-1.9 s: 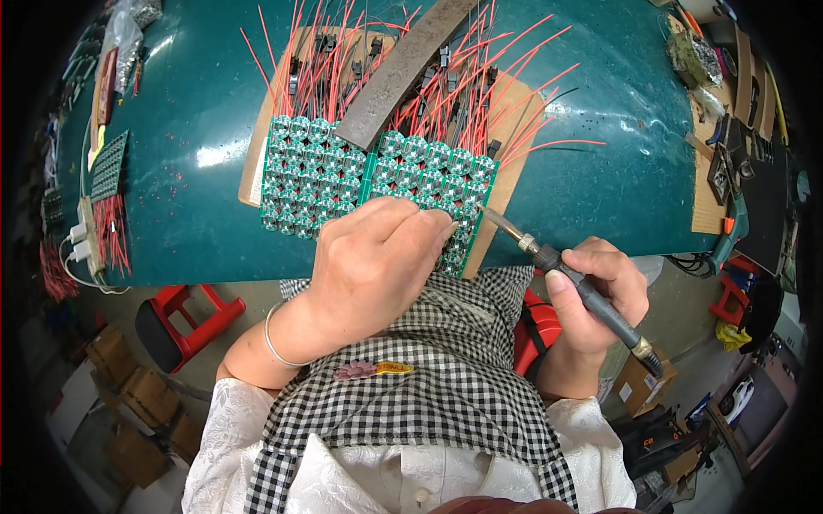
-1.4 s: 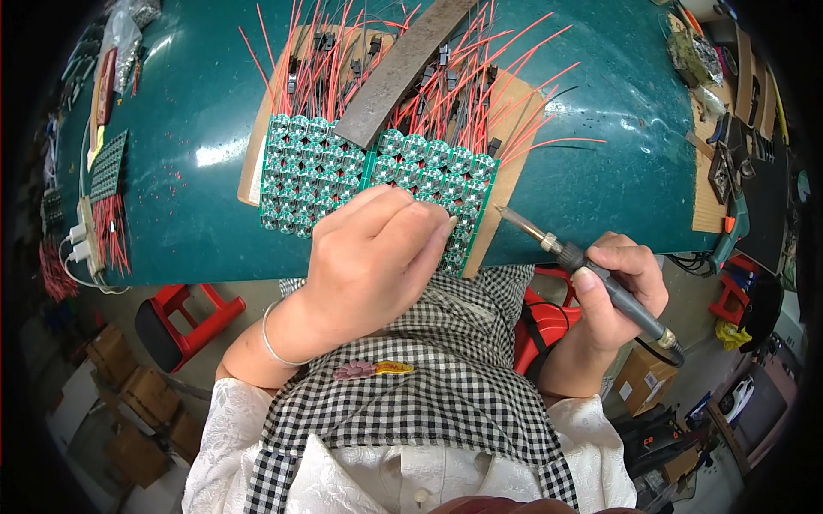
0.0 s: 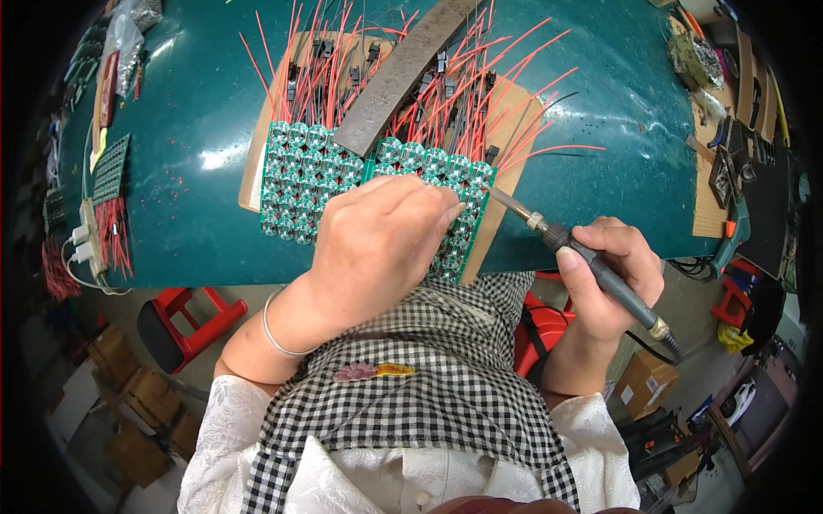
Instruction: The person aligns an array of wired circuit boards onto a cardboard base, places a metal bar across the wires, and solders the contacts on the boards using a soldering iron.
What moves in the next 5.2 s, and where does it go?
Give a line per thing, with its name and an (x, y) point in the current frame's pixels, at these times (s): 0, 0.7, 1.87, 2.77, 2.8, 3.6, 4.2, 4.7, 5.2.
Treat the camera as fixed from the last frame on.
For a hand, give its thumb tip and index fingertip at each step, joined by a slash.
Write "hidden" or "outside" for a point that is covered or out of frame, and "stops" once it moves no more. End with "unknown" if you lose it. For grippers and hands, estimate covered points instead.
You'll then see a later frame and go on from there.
soldering iron: (579, 254) (587, 249) (526, 347) (481, 360) (480, 361) (508, 366) (499, 362) (556, 347) (507, 352)
thin solder wire: (471, 200) (479, 197) (425, 280) (434, 274) (434, 273) (424, 284) (428, 281) (231, 318) (423, 276)
left hand: (448, 206)/(452, 201) (457, 205)/(460, 196) (402, 286)/(400, 286) (412, 284)/(416, 281) (413, 283)/(416, 280) (404, 285)/(403, 289) (403, 285)/(407, 286) (244, 333)/(223, 348) (403, 277)/(401, 283)
right hand: (558, 252)/(580, 236) (569, 248)/(587, 228) (506, 368)/(532, 355) (471, 351)/(486, 358) (468, 352)/(484, 359) (492, 365)/(524, 375) (482, 357)/(515, 365) (540, 370)/(581, 356) (498, 354)/(522, 361)

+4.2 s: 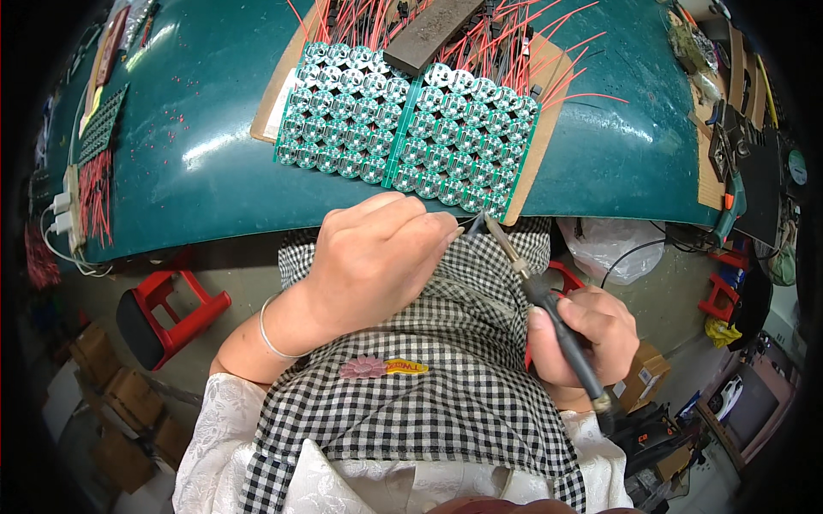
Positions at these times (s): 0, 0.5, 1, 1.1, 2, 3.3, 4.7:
soldering iron: (550, 310) (609, 286) (558, 297) (557, 295) (535, 293) (554, 268) (574, 246)
thin solder wire: (468, 222) (260, 182) (477, 202) (478, 201) (484, 204) (489, 182) (496, 154)
left hand: (437, 231)/(447, 225) (269, 221)/(238, 224) (451, 208)/(456, 205) (448, 209)/(455, 204) (454, 215)/(470, 201) (464, 188)/(473, 179) (472, 163)/(481, 151)
right hand: (529, 308)/(570, 309) (594, 315)/(635, 292) (546, 303)/(578, 303) (542, 301)/(574, 301) (514, 304)/(540, 305) (532, 278)/(568, 276) (550, 255)/(588, 247)

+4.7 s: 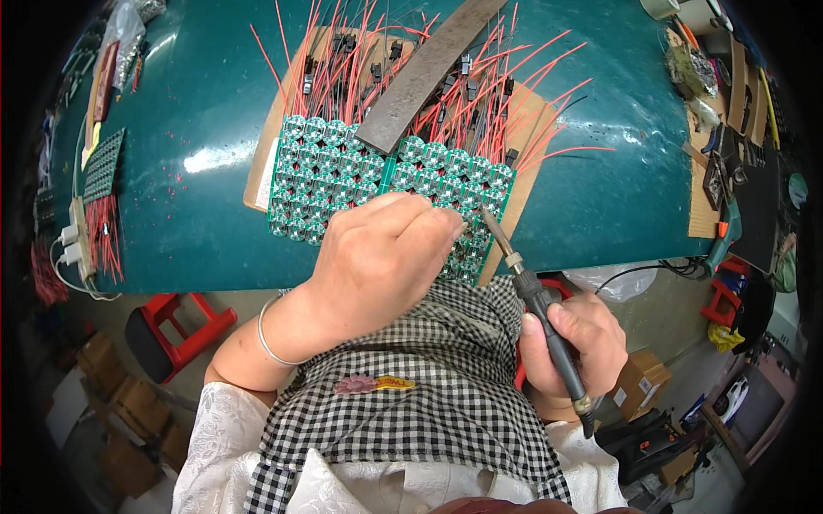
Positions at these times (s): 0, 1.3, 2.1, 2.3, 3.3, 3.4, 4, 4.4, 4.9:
soldering iron: (540, 308) (557, 296) (533, 295) (533, 292) (569, 271) (567, 270) (579, 265) (583, 266) (575, 294)
thin solder wire: (469, 222) (480, 205) (482, 195) (482, 196) (474, 197) (472, 196) (479, 190) (476, 195) (467, 225)
left hand: (448, 229)/(454, 223) (455, 213)/(460, 207) (457, 208)/(463, 198) (455, 207)/(459, 199) (448, 206)/(453, 200) (447, 205)/(453, 197) (454, 200)/(460, 193) (448, 201)/(450, 199) (440, 232)/(446, 226)
right hand: (518, 314)/(552, 312) (539, 306)/(576, 304) (513, 305)/(539, 296) (518, 302)/(542, 296) (551, 276)/(583, 272) (547, 277)/(578, 272) (565, 274)/(594, 267) (569, 275)/(596, 265) (560, 306)/(592, 297)

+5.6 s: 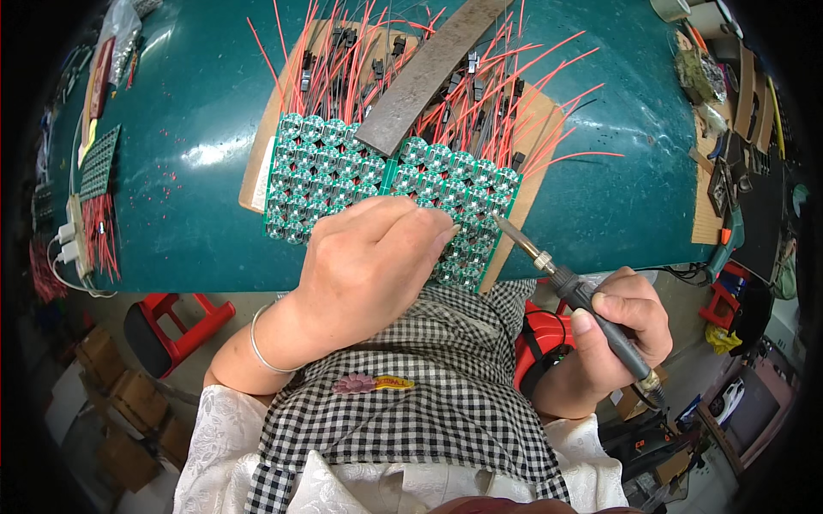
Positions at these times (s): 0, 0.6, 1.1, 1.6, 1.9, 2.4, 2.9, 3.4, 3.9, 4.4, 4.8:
soldering iron: (580, 298) (588, 298) (559, 319) (567, 316) (566, 308) (586, 330) (551, 331) (570, 331) (566, 325) (548, 356) (526, 354)
thin solder wire: (465, 225) (470, 228) (456, 250) (464, 246) (470, 240) (446, 256) (461, 265) (468, 266) (472, 261) (444, 284) (442, 281)
left hand: (439, 229)/(446, 224) (442, 234)/(445, 230) (428, 258)/(431, 254) (437, 252)/(442, 245) (446, 247)/(452, 240) (426, 254)/(426, 259) (434, 269)/(442, 265) (440, 270)/(448, 265) (442, 266)/(449, 261) (420, 294)/(419, 294) (418, 288)/(419, 288)
right hand: (565, 312)/(597, 303) (574, 309)/(604, 298) (547, 330)/(575, 325) (556, 329)/(586, 322) (549, 319)/(576, 312) (573, 343)/(605, 336) (536, 337)/(564, 334) (555, 341)/(582, 336) (550, 334)/(574, 326) (532, 367)/(560, 363) (512, 355)/(537, 355)

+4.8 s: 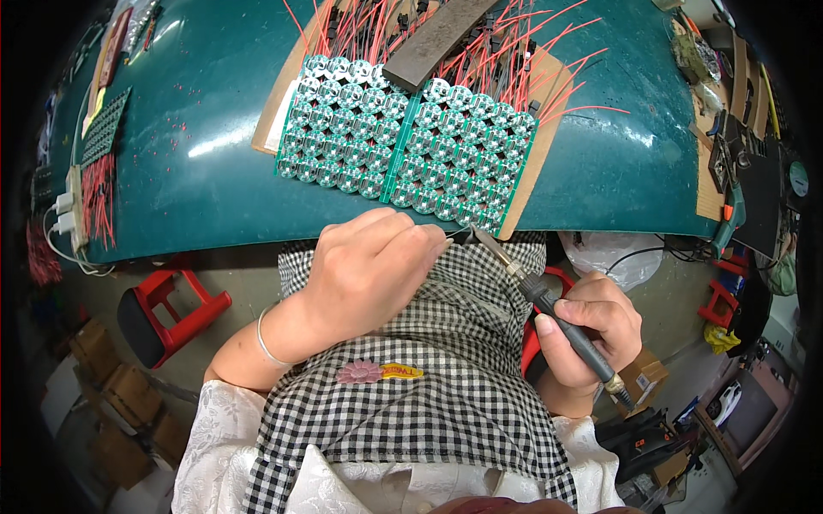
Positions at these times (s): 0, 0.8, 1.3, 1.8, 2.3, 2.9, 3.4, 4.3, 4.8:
soldering iron: (550, 308) (572, 300) (556, 217) (553, 206) (634, 238) (583, 301) (576, 294) (573, 301) (603, 313)
thin solder wire: (458, 233) (480, 230) (437, 213) (386, 195) (332, 178) (506, 223) (510, 224) (513, 226) (505, 224)
wired green circuit board array with cardboard base and metal bar: (411, 116) (411, 116) (426, 115) (434, 111) (450, 123) stops
left hand: (431, 243)/(434, 238) (448, 240)/(457, 233) (276, 126)/(267, 126) (306, 139)/(292, 142) (326, 178)/(315, 188) (486, 232)/(492, 232) (481, 239)/(492, 229) (480, 241)/(499, 225) (464, 226)/(481, 217)
right hand: (535, 312)/(563, 309) (554, 310)/(580, 303) (509, 242)/(528, 224) (526, 206)/(536, 201) (615, 256)/(633, 220) (568, 310)/(596, 298) (558, 306)/(588, 295) (555, 314)/(584, 301) (588, 330)/(615, 318)

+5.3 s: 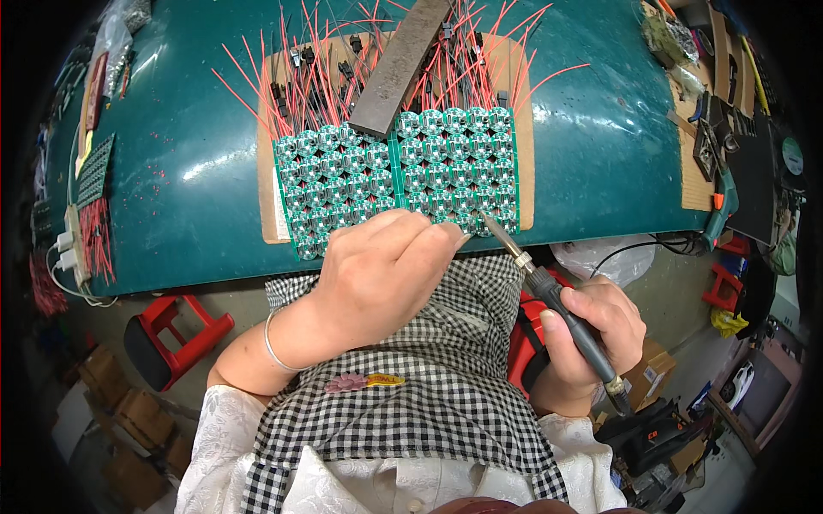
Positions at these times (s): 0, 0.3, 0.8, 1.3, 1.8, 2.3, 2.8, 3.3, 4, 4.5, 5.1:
soldering iron: (554, 299) (552, 295) (529, 303) (595, 296) (557, 279) (547, 284) (537, 282) (565, 262) (535, 257) (577, 234) (545, 227)
thin solder wire: (473, 230) (474, 227) (468, 229) (465, 230) (464, 205) (463, 205) (460, 206) (465, 183) (463, 176) (455, 156) (455, 151)
left hand: (445, 240)/(450, 236) (442, 239)/(447, 232) (436, 240)/(436, 242) (380, 223)/(397, 232) (436, 217)/(439, 208) (436, 221)/(445, 204) (439, 215)/(442, 208) (438, 197)/(442, 185) (439, 191)/(440, 182) (427, 173)/(431, 164) (433, 170)/(437, 155)
right hand: (539, 309)/(566, 294) (535, 301)/(561, 290) (515, 310)/(533, 297) (577, 304)/(614, 296) (537, 285)/(572, 277) (524, 290)/(558, 279) (517, 291)/(550, 278) (544, 272)/(582, 258) (515, 267)/(546, 254) (559, 252)/(599, 240) (524, 238)/(556, 220)

